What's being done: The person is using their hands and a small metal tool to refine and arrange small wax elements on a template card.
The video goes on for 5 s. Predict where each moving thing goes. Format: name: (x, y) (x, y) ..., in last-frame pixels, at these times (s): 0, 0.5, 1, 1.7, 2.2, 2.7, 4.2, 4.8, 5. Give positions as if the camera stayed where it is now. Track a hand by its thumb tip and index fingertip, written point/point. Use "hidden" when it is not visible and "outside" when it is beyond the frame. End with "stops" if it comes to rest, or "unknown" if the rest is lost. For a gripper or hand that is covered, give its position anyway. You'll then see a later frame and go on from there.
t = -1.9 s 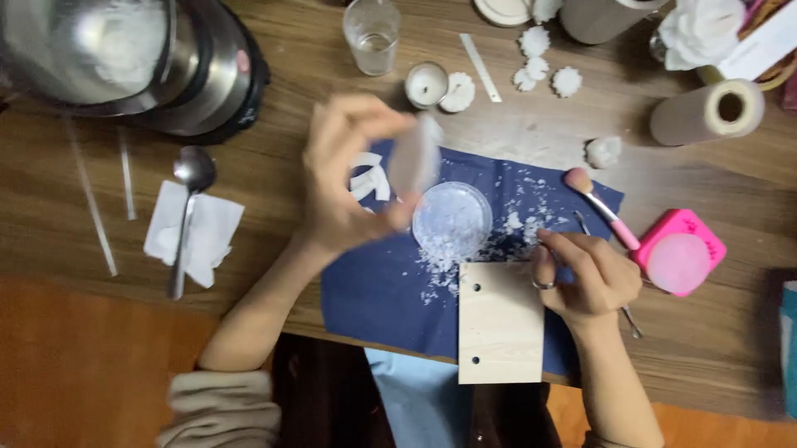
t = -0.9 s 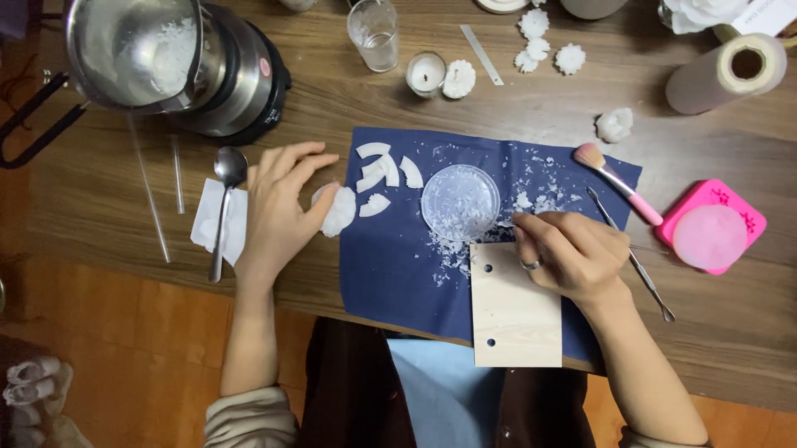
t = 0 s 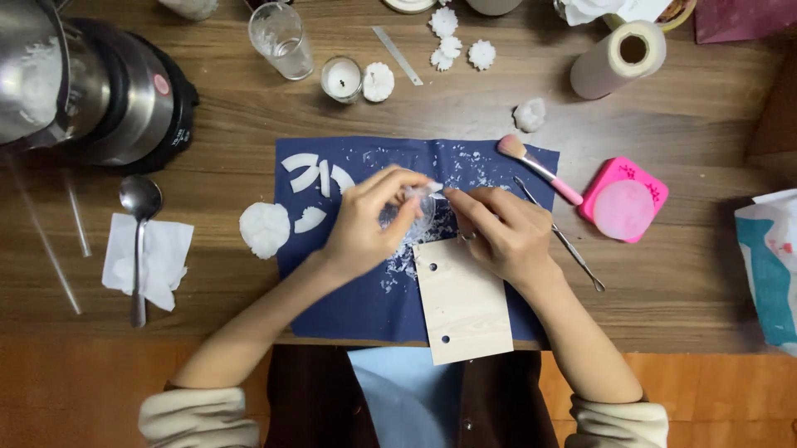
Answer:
small curved white wax piece: (423, 190) (412, 207) (411, 201) (416, 211) (411, 206) (410, 209) (407, 210) (401, 196) (397, 194)
thin metal carving tool: (488, 218) (479, 228) (477, 231) (491, 241) (494, 246) (491, 247) (483, 218) (487, 227) (490, 226)
left hand: (412, 199)/(430, 184) (415, 205)/(432, 177) (415, 211)/(426, 193) (418, 220)/(426, 213) (423, 218)/(416, 213) (422, 218)/(407, 218) (417, 210)/(411, 230) (402, 204)/(416, 207) (399, 204)/(412, 202)
right hand: (474, 202)/(452, 196) (452, 224)/(437, 207) (452, 225)/(426, 208) (455, 234)/(433, 217) (457, 235)/(441, 220) (453, 236)/(437, 215) (467, 208)/(451, 197) (465, 223)/(425, 192) (458, 219)/(435, 189)

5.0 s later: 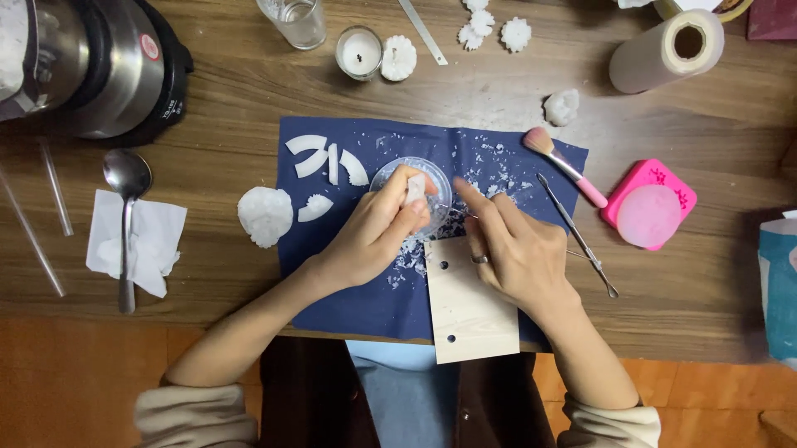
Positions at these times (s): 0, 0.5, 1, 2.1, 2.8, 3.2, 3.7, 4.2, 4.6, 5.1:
small curved white wax piece: (415, 190) (422, 207) (424, 212) (417, 207) (425, 216) (426, 214) (432, 215) (429, 213) (429, 216) (419, 203)
thin metal carving tool: (513, 231) (507, 241) (510, 247) (492, 232) (503, 246) (505, 244) (517, 250) (515, 251) (517, 252) (505, 227)
left hand: (416, 201)/(430, 199) (427, 221)/(429, 214) (432, 225)/(428, 218) (436, 219)/(423, 221) (437, 223)/(436, 221) (437, 224)/(431, 225) (435, 225)/(422, 240) (435, 217)/(409, 246) (434, 224)/(407, 255) (418, 211)/(425, 203)
right hand: (479, 221)/(457, 187) (466, 232)/(449, 224) (476, 234)/(453, 225) (461, 219)/(454, 212) (467, 229)/(449, 229) (471, 233)/(444, 222) (473, 243)/(446, 221) (467, 244)/(442, 218) (463, 246)/(441, 219) (489, 217)/(457, 203)

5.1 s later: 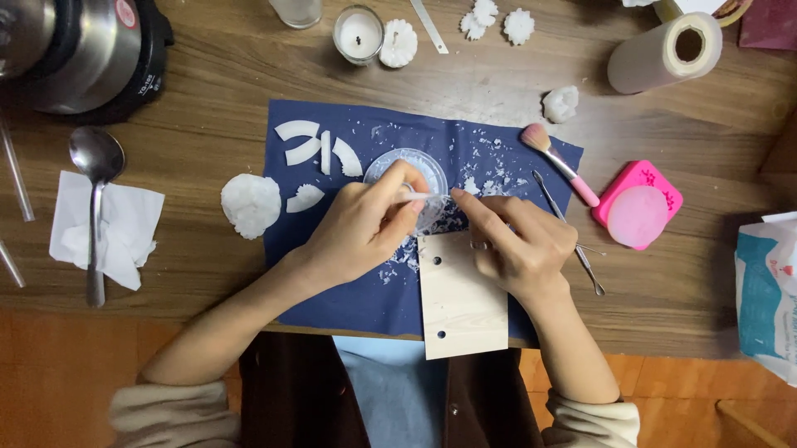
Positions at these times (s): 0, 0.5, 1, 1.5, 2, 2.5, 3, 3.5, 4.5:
small curved white wax piece: (417, 197) (414, 188) (430, 203) (438, 214) (439, 217) (435, 219) (423, 201) (407, 187) (426, 201)
thin metal carving tool: (504, 224) (509, 225) (509, 225) (542, 228) (541, 241) (533, 231) (534, 234) (501, 233) (492, 242)
left hand: (416, 204)/(423, 196) (421, 186)/(422, 192) (439, 236)/(440, 184) (435, 231)/(459, 192) (438, 233)/(458, 194) (441, 227)/(445, 204) (444, 216)/(434, 194) (415, 187)/(431, 152) (434, 213)/(442, 191)
right hand: (489, 212)/(457, 198) (488, 230)/(446, 197) (474, 212)/(455, 212) (472, 212)/(466, 215) (465, 226)/(466, 235) (466, 232)/(465, 234) (474, 212)/(464, 214) (474, 221)/(452, 206) (451, 226)/(447, 223)

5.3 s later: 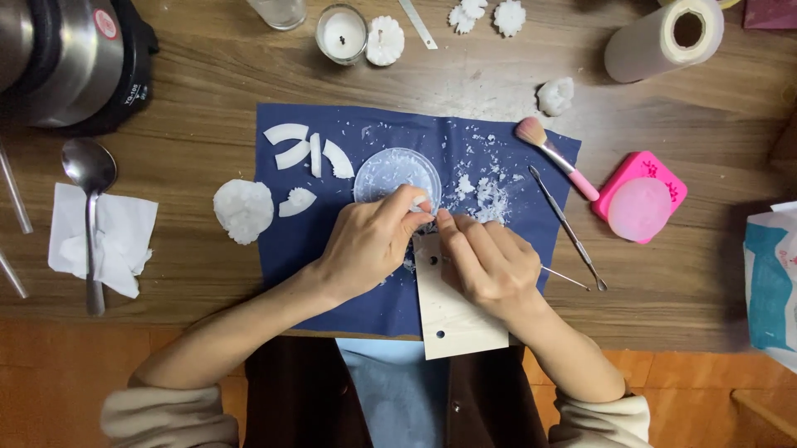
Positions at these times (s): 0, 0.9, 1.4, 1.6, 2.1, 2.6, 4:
small curved white wax piece: (421, 204) (408, 219) (413, 203) (417, 209) (422, 212) (421, 210) (422, 219)
thin metal carving tool: (507, 253) (500, 256) (505, 240) (502, 237) (497, 243) (506, 253) (507, 257)
left hand: (431, 215)/(429, 207) (404, 221)/(385, 249) (409, 217)/(433, 187) (419, 223)/(444, 191) (429, 224)/(432, 211) (427, 219)/(411, 236) (435, 221)/(397, 245)
right hand: (449, 237)/(447, 232) (431, 237)/(431, 233) (455, 217)/(450, 219) (453, 222)/(447, 221) (443, 229)/(437, 227) (454, 249)/(444, 226) (454, 249)/(443, 228)

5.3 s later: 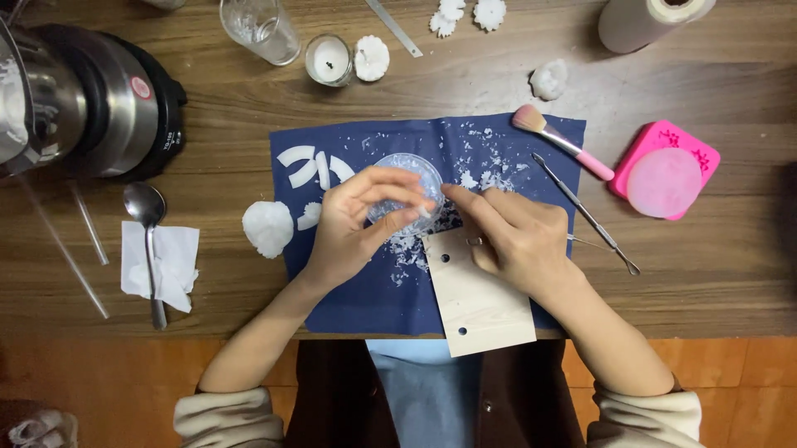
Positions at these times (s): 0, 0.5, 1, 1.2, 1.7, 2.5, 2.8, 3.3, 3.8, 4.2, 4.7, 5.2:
small curved white wax piece: (421, 209) (413, 202) (406, 193) (407, 196) (418, 213) (425, 228) (429, 230) (431, 232) (416, 230) (404, 202) (405, 199) (419, 214)
thin metal carving tool: (513, 220) (501, 229) (513, 225) (516, 224) (527, 228) (505, 240) (500, 240) (495, 238) (514, 224) (493, 222) (508, 214) (545, 219)
left hand: (420, 209)/(422, 179) (403, 204)/(417, 184) (411, 201)/(425, 191) (416, 204)/(423, 178) (430, 221)/(434, 189) (425, 233)/(428, 214) (428, 238)/(430, 226) (431, 241)/(431, 232) (429, 223)/(437, 220) (406, 199)/(413, 196) (412, 197)/(426, 193) (428, 212)/(437, 208)
right hand: (475, 222)/(456, 200) (469, 217)/(439, 198) (466, 218)/(454, 207) (462, 219)/(452, 208) (460, 214)/(460, 217) (449, 231)/(455, 244) (445, 236)/(454, 248) (445, 237)/(448, 244) (459, 220)/(464, 226) (464, 214)/(446, 210) (467, 205)/(459, 204) (461, 214)/(467, 220)

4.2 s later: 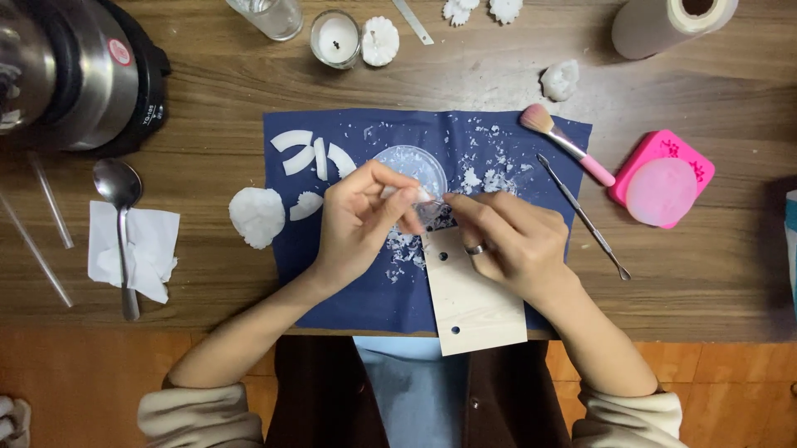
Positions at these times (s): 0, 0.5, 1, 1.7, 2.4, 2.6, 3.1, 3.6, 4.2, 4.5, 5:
small curved white wax piece: (410, 195) (411, 193) (424, 209) (420, 216) (416, 222) (417, 223) (417, 225) (422, 222) (429, 213) (428, 215) (432, 220)
thin metal carving tool: (501, 220) (517, 213) (556, 220) (561, 234) (550, 232) (548, 232) (538, 226) (521, 223) (545, 221) (541, 225) (534, 225)
left hand: (413, 192)/(419, 189) (419, 190)/(434, 187) (434, 207)/(444, 204) (433, 215)/(443, 212) (430, 220)/(440, 218) (428, 220)/(440, 218) (432, 222)/(441, 224) (441, 222)/(446, 218) (428, 214)/(449, 203) stops
right hand: (471, 211)/(453, 206) (475, 201)/(466, 200) (469, 211)/(474, 217) (479, 218)/(474, 220) (477, 225)/(469, 227) (473, 229)/(468, 229) (458, 221)/(463, 229) (451, 224)/(455, 230) (463, 217)/(465, 220) (461, 217)/(461, 224) (458, 217)/(459, 224)

